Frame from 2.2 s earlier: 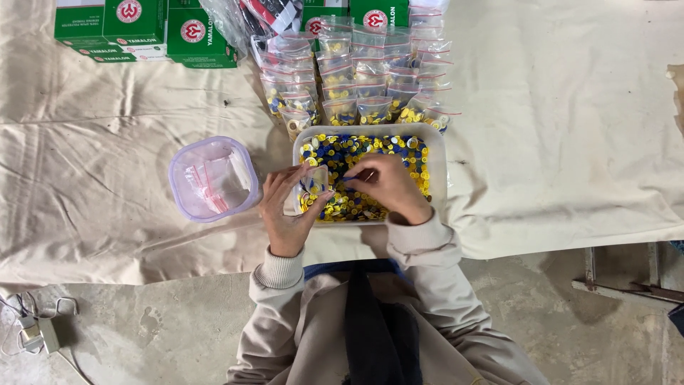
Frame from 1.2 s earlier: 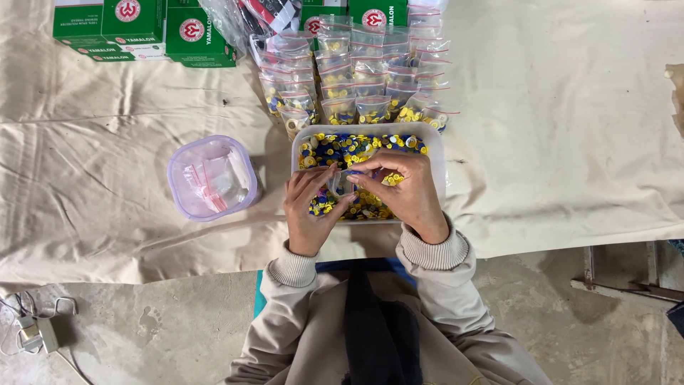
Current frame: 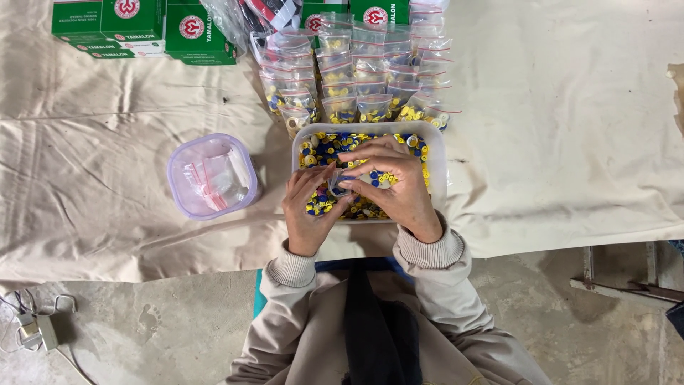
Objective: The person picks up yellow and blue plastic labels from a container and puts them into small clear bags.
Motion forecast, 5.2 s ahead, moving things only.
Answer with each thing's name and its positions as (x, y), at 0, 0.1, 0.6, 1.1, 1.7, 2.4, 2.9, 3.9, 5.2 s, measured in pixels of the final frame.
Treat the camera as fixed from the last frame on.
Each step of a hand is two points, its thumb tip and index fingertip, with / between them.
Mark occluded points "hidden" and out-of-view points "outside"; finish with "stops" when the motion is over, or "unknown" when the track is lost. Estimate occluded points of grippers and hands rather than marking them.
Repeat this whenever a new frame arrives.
small clear zip bag: (335, 187) (334, 187) (326, 183) (296, 180) (299, 180) (330, 185) (329, 187) (308, 181) (334, 188)
pinch of blue plastic discs: (341, 184) (341, 184) (327, 186) (294, 181) (297, 181) hidden hidden hidden hidden
pinch of pink and yellow discs: hidden hidden hidden hidden hidden (339, 183) (336, 181) (309, 185) hidden
left hand: (354, 191)/(335, 166) (353, 192)/(335, 166) (344, 190)/(321, 162) (314, 184)/(289, 161) (316, 185)/(291, 162) (341, 191)/(325, 165) (343, 193)/(328, 169) (323, 187)/(300, 163) (347, 194)/(331, 170)
right hand: (341, 178)/(344, 175) (343, 179)/(348, 177) (345, 178)/(350, 158) (332, 192)/(328, 181) (322, 193)/(325, 192) (342, 186)/(338, 178) (342, 184)/(337, 175) (328, 205)/(333, 199) (347, 190)/(344, 183)

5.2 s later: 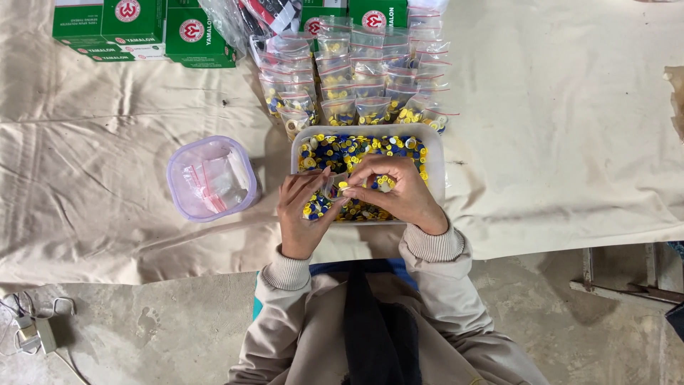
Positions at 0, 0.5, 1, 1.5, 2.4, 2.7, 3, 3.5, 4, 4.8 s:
small clear zip bag: (332, 189) (330, 188) (312, 183) (313, 183) (330, 188) (334, 190) (332, 190) (316, 185) (316, 185) (332, 190)
pinch of yellow and white discs: (343, 187) (338, 180) (315, 186) (318, 185) (330, 192) hidden hidden hidden hidden hidden
left hand: (346, 195)/(330, 171) (343, 195)/(326, 170) (327, 192)/(306, 166) (329, 192)/(307, 166) (341, 197)/(324, 168) (346, 200)/(329, 174) (346, 200)/(329, 175) (331, 193)/(309, 168) (331, 193)/(310, 167) (344, 198)/(328, 172)
right hand: (346, 191)/(343, 184) (339, 185)/(339, 171) (341, 194)/(343, 193) (337, 198)/(342, 200) (355, 185)/(354, 177) (346, 185)/(345, 178) (343, 184)/(340, 179) (352, 191)/(350, 189) (338, 209)/(344, 208) (351, 180)/(350, 168)

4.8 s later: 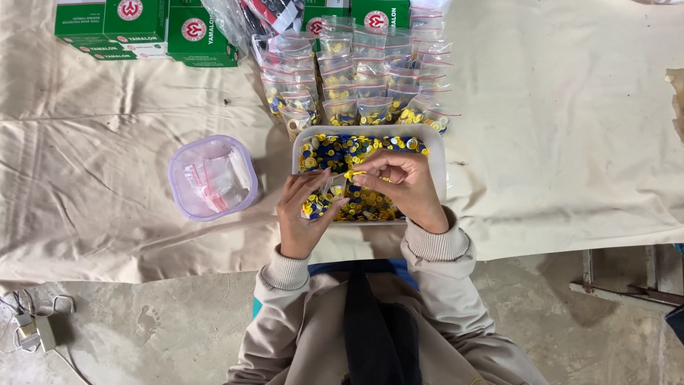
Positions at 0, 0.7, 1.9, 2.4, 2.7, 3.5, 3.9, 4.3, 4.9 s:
pinch of blue plastic discs: hidden hidden hidden (350, 178) (349, 179) (340, 182) stops
right hand: (352, 180)/(351, 168) (345, 186)/(340, 177) (345, 204)/(348, 196) (354, 179)/(351, 174) (349, 179)/(348, 170) (340, 186)/(337, 175) (339, 185)/(338, 178) (337, 187)/(333, 173) (351, 188)/(353, 193)

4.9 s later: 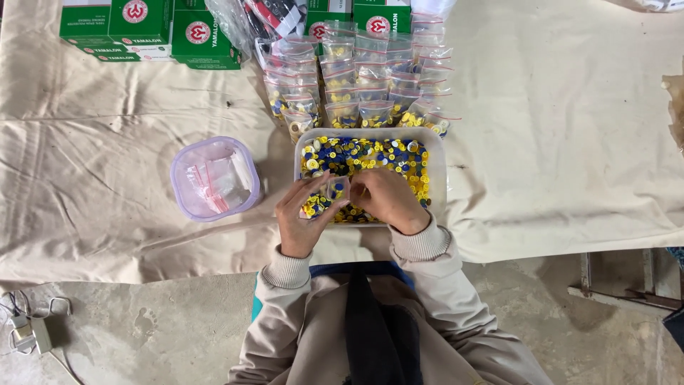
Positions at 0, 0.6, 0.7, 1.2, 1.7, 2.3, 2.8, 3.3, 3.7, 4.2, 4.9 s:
pinch of yellow and blue discs: hidden hidden hidden hidden hidden hidden (359, 194) (348, 194) (344, 189) (343, 187) hidden
left hand: (345, 199)/(327, 172) (347, 205)/(329, 176) (348, 205)/(330, 178) (351, 204)/(333, 178) (346, 202)/(328, 181) (341, 201)/(323, 180) (348, 203)/(331, 179) (353, 206)/(339, 184) (353, 205)/(337, 184) (351, 203)/(334, 181) (342, 201)/(321, 178)
right hand: (352, 189)/(354, 194) (348, 215)/(357, 209) (351, 213)/(358, 208) (352, 190)/(348, 179) (354, 171)/(348, 165) (336, 204)/(353, 209) (360, 197)/(357, 191) (349, 197)/(343, 190) (343, 192)/(339, 183) (344, 189)/(343, 179) (333, 207)/(341, 207)

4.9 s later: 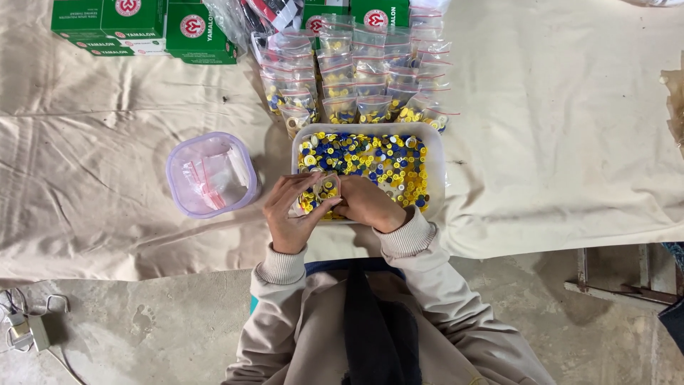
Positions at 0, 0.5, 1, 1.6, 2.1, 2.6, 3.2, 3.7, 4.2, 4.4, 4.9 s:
small clear zip bag: (326, 189) (326, 191) (340, 195) stops
pinch of blue and white discs: hidden hidden hidden hidden hidden hidden (355, 181) (342, 188) hidden hidden hidden
left hand: (340, 198)/(319, 175) (338, 199)/(319, 176) (353, 203)/(336, 181) (347, 201)/(330, 177) stops
right hand: (331, 203)/(339, 203) (357, 188)/(352, 183) (358, 199)/(354, 192) (360, 172)/(352, 150) (346, 208)/(354, 202) (329, 210)/(345, 208) (356, 184)/(355, 178) (340, 195)/(339, 181) (360, 197)/(355, 196) (356, 205)/(357, 201) (356, 182)/(356, 179)

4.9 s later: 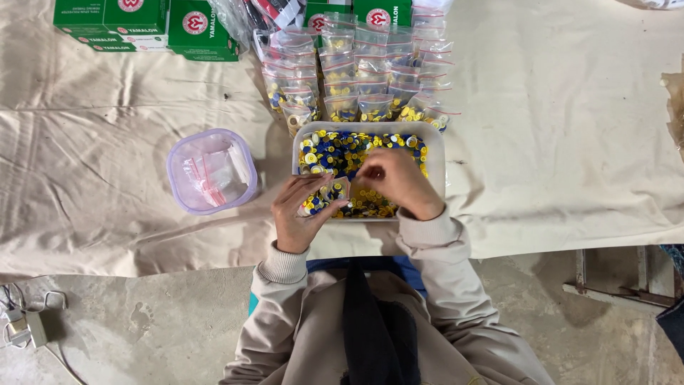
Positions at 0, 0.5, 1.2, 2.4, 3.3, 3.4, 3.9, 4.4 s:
small clear zip bag: (336, 190) (336, 192) (337, 189) (366, 164) (357, 165) (346, 146) (269, 103) (273, 103)
left hand: (346, 200)/(331, 176) (351, 200)/(334, 177) (349, 196)/(332, 170) (372, 162)/(384, 155) (367, 162)/(369, 161) (340, 148)/(342, 143) (267, 100)/(269, 92) (274, 96)/(275, 80)
right hand: (357, 180)/(356, 178) (343, 187)/(344, 180) (349, 189)/(344, 186) (365, 150)/(364, 152) (368, 149)/(364, 147) (377, 156)/(369, 145) (386, 170)/(379, 163) (384, 175)/(378, 169)

